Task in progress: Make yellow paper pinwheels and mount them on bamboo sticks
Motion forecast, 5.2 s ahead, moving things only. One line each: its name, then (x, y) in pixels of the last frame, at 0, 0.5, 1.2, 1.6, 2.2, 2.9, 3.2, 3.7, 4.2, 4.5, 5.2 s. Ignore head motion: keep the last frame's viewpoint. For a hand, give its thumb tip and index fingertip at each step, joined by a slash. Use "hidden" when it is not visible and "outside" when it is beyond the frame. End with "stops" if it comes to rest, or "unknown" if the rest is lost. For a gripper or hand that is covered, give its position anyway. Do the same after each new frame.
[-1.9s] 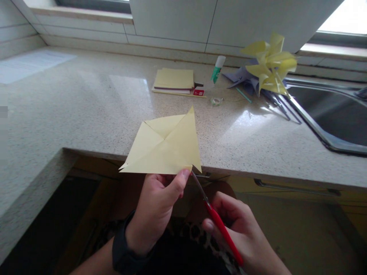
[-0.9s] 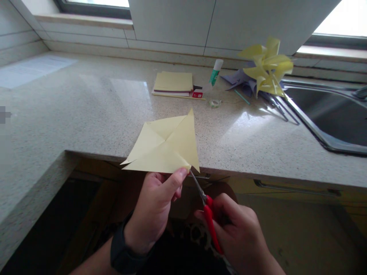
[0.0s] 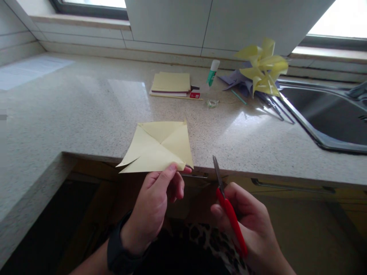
yellow paper square with diagonal cuts: (161, 144) (172, 147) (177, 147) (182, 148) (179, 147) (176, 145) (176, 145) (176, 144) (174, 122) (177, 117) (177, 117)
red-handled scissors: (222, 198) (224, 183) (221, 178) (222, 178) (248, 175) (269, 142) (269, 140) (271, 140) (268, 138) (266, 134) (286, 129)
left hand: (178, 161)/(190, 173) (193, 176)/(188, 193) (200, 187)/(197, 189) (189, 174)/(183, 205) (175, 171)/(170, 196) (151, 175)/(156, 192) (148, 178)/(159, 191) (160, 174)/(157, 190) (151, 134)/(142, 145) (154, 113)/(142, 120) (183, 162)/(188, 157)
right hand: (209, 207)/(225, 216) (207, 185)/(216, 195) (198, 189)/(210, 186) (201, 187)/(206, 177) (232, 184)/(235, 181) (272, 148)/(271, 146) (271, 146)/(272, 145) (275, 146)/(276, 147) (270, 144)/(273, 143) (268, 128)/(269, 131) (206, 79)/(201, 79)

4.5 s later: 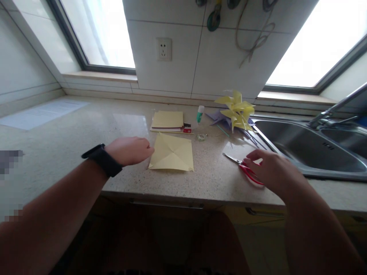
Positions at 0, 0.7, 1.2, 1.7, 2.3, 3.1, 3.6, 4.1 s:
red-handled scissors: (243, 166) (260, 169) stops
left hand: (154, 149)/(144, 156) (178, 194)/(182, 189) stops
right hand: (245, 160)/(248, 161) (195, 121)/(191, 120) (189, 126)/(189, 127) (188, 132)/(189, 128) (190, 127)/(190, 130) (192, 132)/(190, 133) (192, 130)/(192, 132) (197, 120)/(196, 121)

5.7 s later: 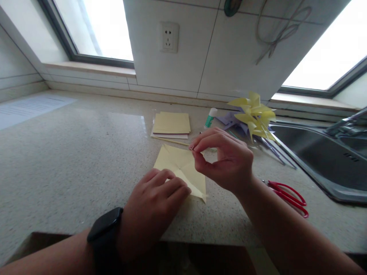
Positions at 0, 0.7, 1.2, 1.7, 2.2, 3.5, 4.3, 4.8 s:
yellow paper square with diagonal cuts: (181, 168) (180, 169) (181, 170) (181, 171) (179, 173) (177, 178) (179, 176) (182, 171)
small metal pin: (191, 149) (185, 168) (184, 170) (183, 172) (180, 172) (180, 172) (180, 178) hidden
left hand: (187, 196)/(187, 197) (173, 171)/(176, 167) (176, 173)/(181, 168) (175, 174)/(182, 167) (172, 174)/(180, 166) (173, 176)/(174, 173) (174, 179)/(177, 179) (176, 191)/(183, 192)
right hand: (195, 154)/(197, 157) (189, 171)/(191, 171) (187, 171)/(189, 173) (187, 173)/(187, 174) (185, 174)/(185, 176) (183, 174)/(184, 174) (186, 178)/(186, 177) (208, 162)/(212, 166)

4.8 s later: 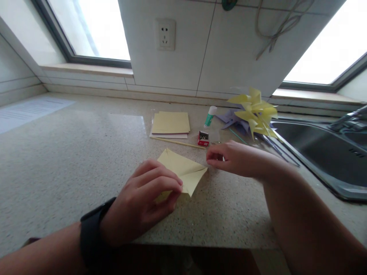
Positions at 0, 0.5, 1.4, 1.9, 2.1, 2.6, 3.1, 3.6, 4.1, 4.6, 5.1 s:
small metal pin: hidden hidden hidden (182, 187) (182, 186) (181, 186) (180, 181) (178, 174) stops
left hand: (175, 193)/(182, 195) (185, 208)/(189, 212) (179, 199)/(184, 198) (177, 190)/(179, 189) (177, 189)/(178, 188) (177, 188)/(178, 187) (173, 185)/(177, 184) (172, 178)/(173, 176) stops
right hand: (208, 162)/(213, 166) (209, 169)/(211, 170) (211, 171)/(209, 171) (208, 171)/(206, 170) (207, 172)/(200, 170) (201, 171)/(200, 170) (189, 170)/(189, 166) (185, 171)/(181, 167) (184, 172)/(185, 169) (186, 175)/(182, 175) (187, 175)/(182, 178)

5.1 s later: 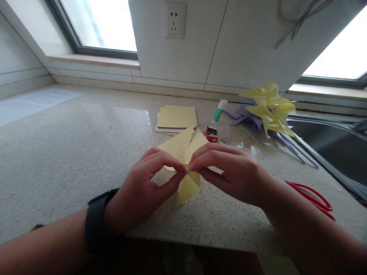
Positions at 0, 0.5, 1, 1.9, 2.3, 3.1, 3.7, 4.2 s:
yellow paper square with diagonal cuts: (186, 164) (187, 165) (188, 165) (188, 168) (188, 167) (185, 168) (184, 164) (182, 143)
left hand: (180, 173)/(183, 171) (182, 172)/(182, 172) (181, 171)/(184, 172) (183, 174)/(186, 175) (181, 172)/(184, 172) (180, 174)/(182, 173) (177, 172)/(178, 164) (166, 158)/(176, 158)
right hand: (197, 171)/(192, 174) (197, 174)/(190, 174) (196, 172)/(192, 170) (196, 173)/(192, 171) (194, 175)/(189, 171) (187, 176)/(192, 172) (188, 172)/(190, 171) (192, 170)/(194, 174)

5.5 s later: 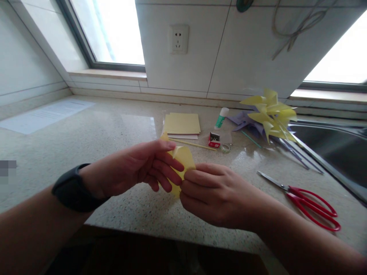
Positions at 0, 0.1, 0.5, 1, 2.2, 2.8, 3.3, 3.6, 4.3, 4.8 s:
yellow paper square with diagonal cuts: (179, 163) (180, 163) (181, 156) (183, 156) (186, 156) (187, 156) (188, 156) (187, 155) stops
left hand: (175, 142)/(181, 167) (178, 151)/(180, 166) (183, 157)/(182, 163) (186, 164)/(188, 170) (187, 162)/(189, 164) (186, 165)/(189, 167) (190, 170)/(186, 166) (186, 168)/(185, 164) (181, 165)/(182, 161) (180, 169)/(181, 166)
right hand: (184, 197)/(191, 202) (187, 193)/(192, 200) (195, 182)/(194, 186) (192, 172)/(193, 175) (195, 168)/(195, 170) (195, 166)/(196, 168) (195, 164)/(197, 164) (195, 162)/(199, 158) (195, 167)/(191, 155) (188, 166)/(187, 162)

